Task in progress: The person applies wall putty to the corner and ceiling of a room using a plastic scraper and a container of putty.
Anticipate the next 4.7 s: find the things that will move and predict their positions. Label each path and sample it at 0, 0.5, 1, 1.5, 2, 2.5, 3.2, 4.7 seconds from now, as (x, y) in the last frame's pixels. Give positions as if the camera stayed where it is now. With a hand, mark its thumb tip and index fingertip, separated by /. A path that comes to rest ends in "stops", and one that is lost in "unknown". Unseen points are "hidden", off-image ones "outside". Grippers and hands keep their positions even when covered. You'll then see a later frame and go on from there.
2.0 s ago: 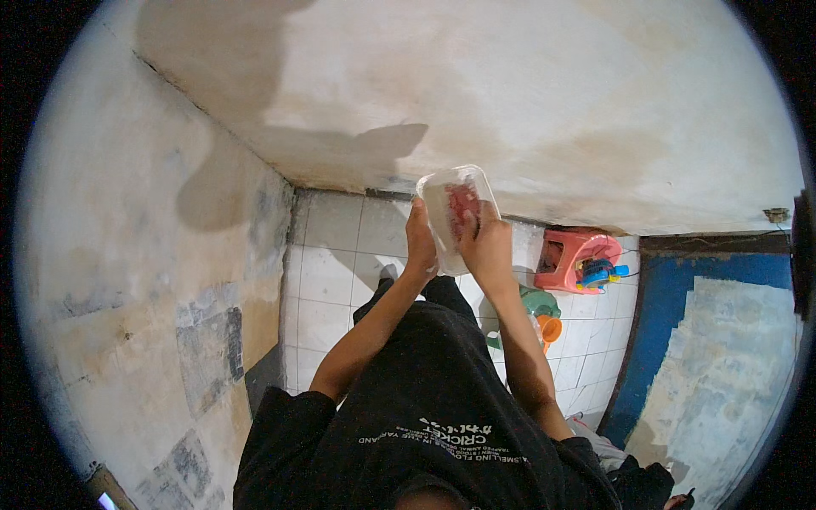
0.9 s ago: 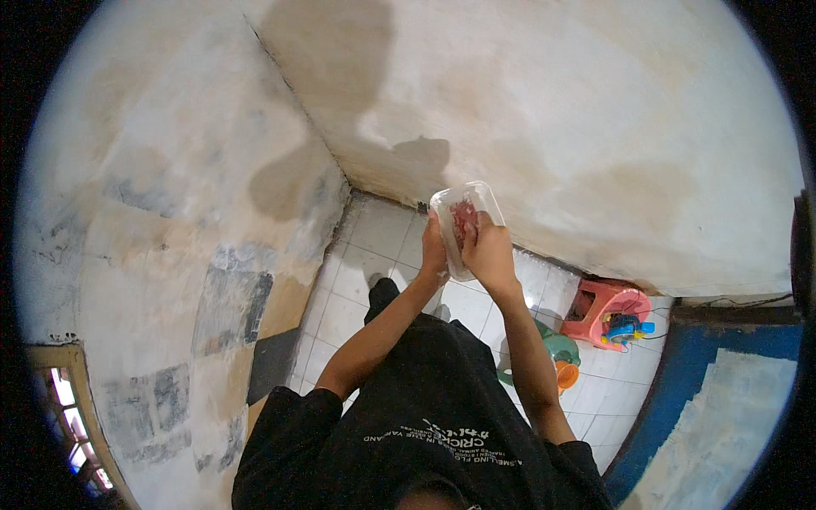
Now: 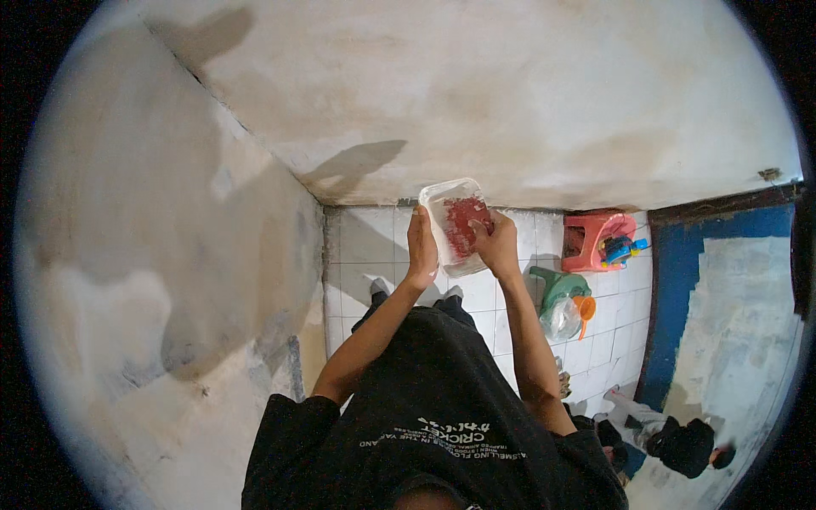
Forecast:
clear plastic putty container: (455, 226) (446, 206) (426, 210) (378, 235) (336, 253) (344, 259) (334, 271) (334, 270)
red plastic scraper: (465, 223) (485, 215) (519, 125) (543, 147) (436, 140) (484, 124) (469, 128) (470, 143)
left hand: (420, 210)/(435, 205) (412, 194)/(422, 190) (386, 199)/(406, 190) (339, 229)/(360, 213) (297, 252)/(319, 235) (304, 258)/(323, 243) (294, 272)/(313, 256) (299, 270)/(318, 256)
right hand: (476, 222)/(477, 217) (500, 220)/(493, 211) (525, 119)/(517, 116) (527, 142)/(525, 148) (424, 155)/(425, 149) (496, 126)/(487, 122) (480, 130)/(474, 128) (487, 142)/(477, 134)

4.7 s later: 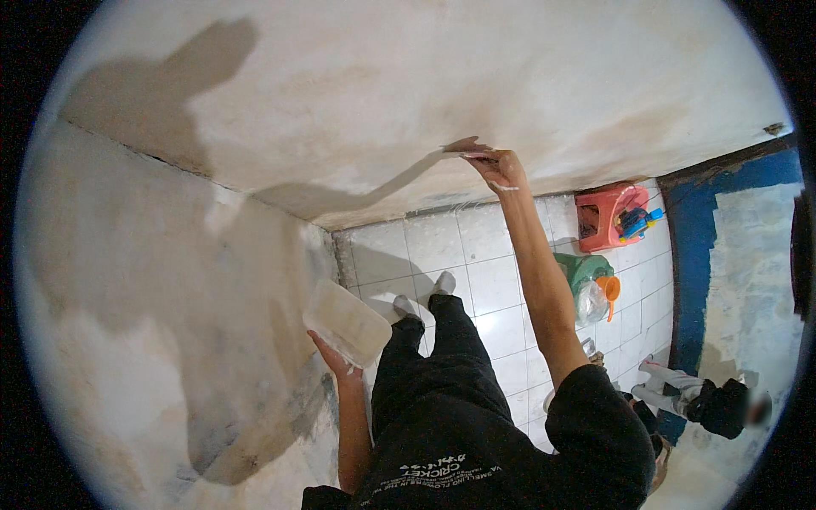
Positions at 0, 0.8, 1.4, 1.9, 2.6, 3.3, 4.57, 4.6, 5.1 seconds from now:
clear plastic putty container: (347, 324) (347, 330) (340, 333) (352, 322) (361, 314) (363, 318) (356, 324) (369, 316) (396, 286)
red plastic scraper: (469, 153) (488, 171) (467, 158) (463, 178) (460, 170) (456, 176) (494, 195) (511, 190) (548, 128)
left hand: (309, 333)/(326, 311) (311, 338)/(324, 318) (303, 342)/(317, 321) (313, 329)/(328, 307) (317, 324)/(336, 299) (320, 327)/(338, 304) (320, 329)/(337, 306) (327, 323)/(345, 300) (349, 287)/(375, 266)
right hand: (488, 149)/(475, 141) (501, 180)/(490, 166) (477, 159)/(464, 151) (462, 172)/(460, 170) (468, 173)/(464, 170) (464, 170)/(462, 165) (509, 172)/(498, 172) (517, 168)/(507, 167) (573, 143)/(554, 126)

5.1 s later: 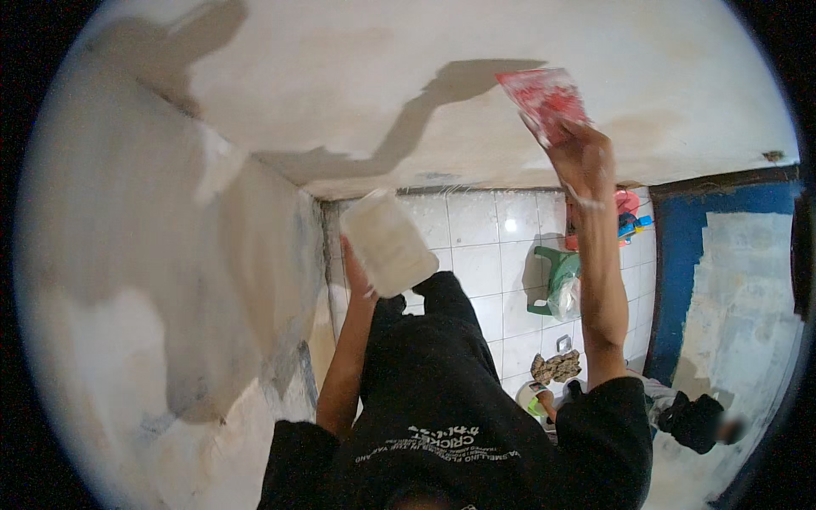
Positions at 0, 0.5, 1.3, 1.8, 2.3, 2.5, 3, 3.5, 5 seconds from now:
clear plastic putty container: (388, 242) (483, 208) (517, 197) (478, 197) (450, 210) (441, 218) (428, 236) (421, 235) (427, 250)
red plastic scraper: (546, 102) (517, 205) (543, 200) (556, 187) (537, 141) (534, 154) (530, 155) (552, 152) (502, 160)
left hand: (342, 238)/(369, 221) (446, 195)/(465, 183) (488, 185)/(496, 177) (443, 190)/(455, 180) (413, 214)/(429, 198) (406, 223)/(424, 203) (391, 241)/(403, 222) (387, 238)/(400, 222) (400, 245)/(405, 235)
right hand: (567, 118)/(551, 101) (527, 214)/(530, 202) (557, 199)/(550, 190) (567, 193)/(558, 183) (537, 145)/(526, 136) (538, 141)/(527, 138) (533, 154)/(525, 146) (564, 152)/(552, 145) (500, 160)/(502, 156)

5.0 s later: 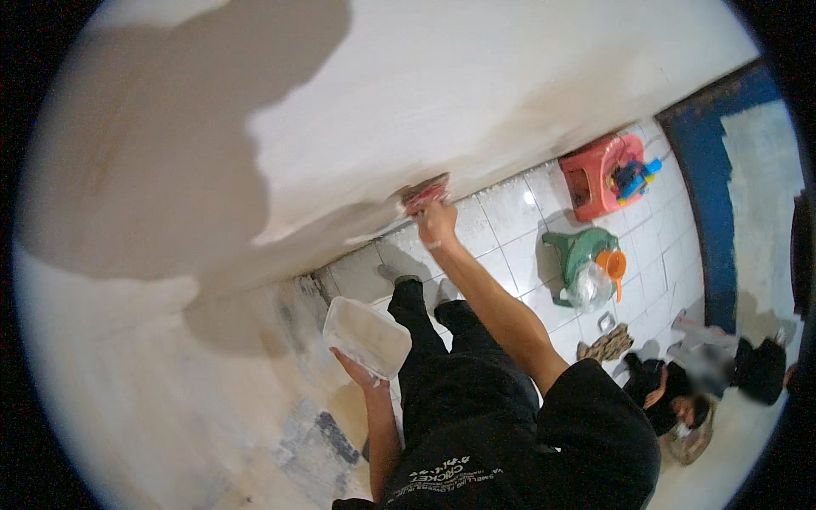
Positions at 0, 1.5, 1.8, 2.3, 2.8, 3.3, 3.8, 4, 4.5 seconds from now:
clear plastic putty container: (367, 338) (365, 331) (357, 333) (355, 332) (348, 334) (363, 330) (364, 326) (365, 328) (372, 319)
red plastic scraper: (426, 196) (481, 178) (452, 205) (421, 210) (456, 184) (494, 165) (461, 167) (483, 192) (431, 165)
left hand: (331, 350)/(345, 328) (337, 334)/(340, 315) (324, 334)/(339, 316) (323, 333)/(336, 311) (314, 335)/(326, 315) (327, 329)/(345, 308) (327, 325)/(348, 299) (330, 328)/(349, 307) (335, 321)/(351, 296)
right hand: (422, 199)/(425, 190) (484, 176)/(478, 178) (453, 211)/(451, 205) (424, 220)/(421, 220) (456, 188)/(452, 183) (498, 164)/(495, 160) (468, 186)/(462, 182) (486, 185)/(481, 186) (432, 174)/(424, 172)

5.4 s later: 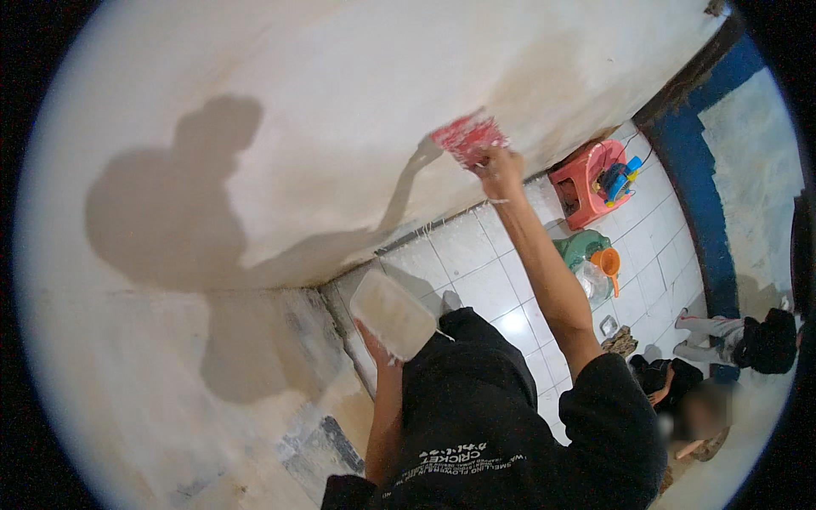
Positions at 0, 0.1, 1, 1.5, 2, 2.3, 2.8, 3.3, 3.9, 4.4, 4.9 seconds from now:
clear plastic putty container: (393, 315) (403, 301) (503, 249) (529, 221) (508, 210) (488, 231) (462, 262) (444, 262) (460, 261) (464, 252) (457, 258)
red plastic scraper: (469, 138) (487, 146) (509, 250) (545, 219) (553, 186) (541, 158) (516, 152) (508, 164) (504, 190) (476, 193) (497, 173)
left hand: (357, 320)/(373, 301) (363, 305)/(379, 283) (467, 235)/(483, 225) (500, 209)/(502, 202) (477, 204)/(485, 196) (453, 232)/(464, 217) (428, 268)/(436, 252) (410, 258)/(417, 245) (431, 236)/(438, 239) (441, 226)/(438, 231) (434, 229)/(435, 233)
right hand: (487, 147)/(479, 143) (508, 160)/(501, 153) (516, 245)/(522, 235) (560, 213)/(555, 209) (567, 194)/(563, 192) (543, 148)/(533, 151) (518, 141)/(510, 142) (511, 163)/(503, 170) (508, 189)/(499, 193) (476, 196)/(472, 198) (495, 178)/(491, 179)

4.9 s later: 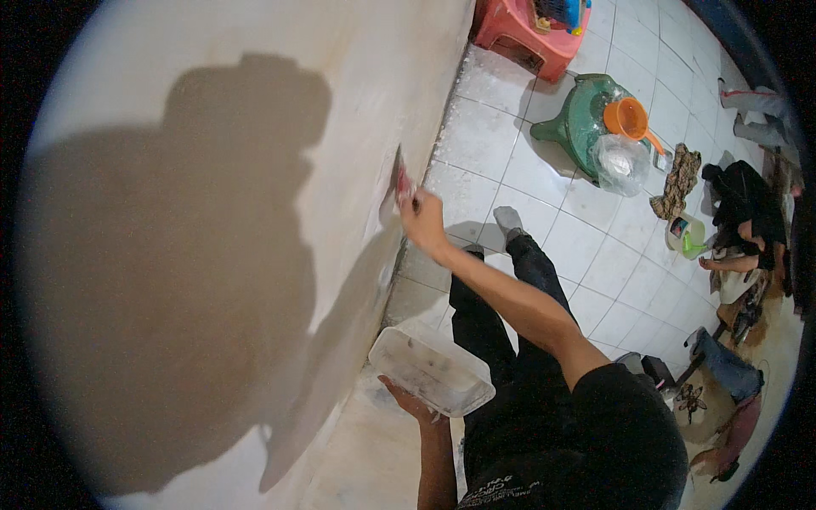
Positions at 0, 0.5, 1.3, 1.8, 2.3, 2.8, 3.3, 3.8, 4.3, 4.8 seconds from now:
clear plastic putty container: (431, 368) (426, 374) (435, 380) (483, 363) (513, 344) (522, 320) (527, 285) (532, 287) stops
red plastic scraper: (403, 182) (416, 141) (390, 216) (418, 163) (456, 167) (427, 172) (421, 157) (435, 164) (458, 167) (451, 150)
left hand: (382, 380)/(392, 352) (377, 382)/(383, 354) (384, 400)/(386, 370) (437, 392)/(446, 356) (483, 372)/(486, 342) (498, 349)/(498, 321) (504, 317)/(504, 289) (512, 320)/(509, 293) (513, 322)/(512, 295) (516, 321)/(516, 295)
right hand: (404, 195)/(403, 196) (421, 160)/(419, 151) (400, 228)/(396, 232) (420, 152)/(418, 157) (451, 147)/(443, 154) (446, 167)/(433, 164) (415, 145)/(409, 151) (428, 154)/(421, 158) (459, 154)/(452, 164) (466, 142)/(454, 140)

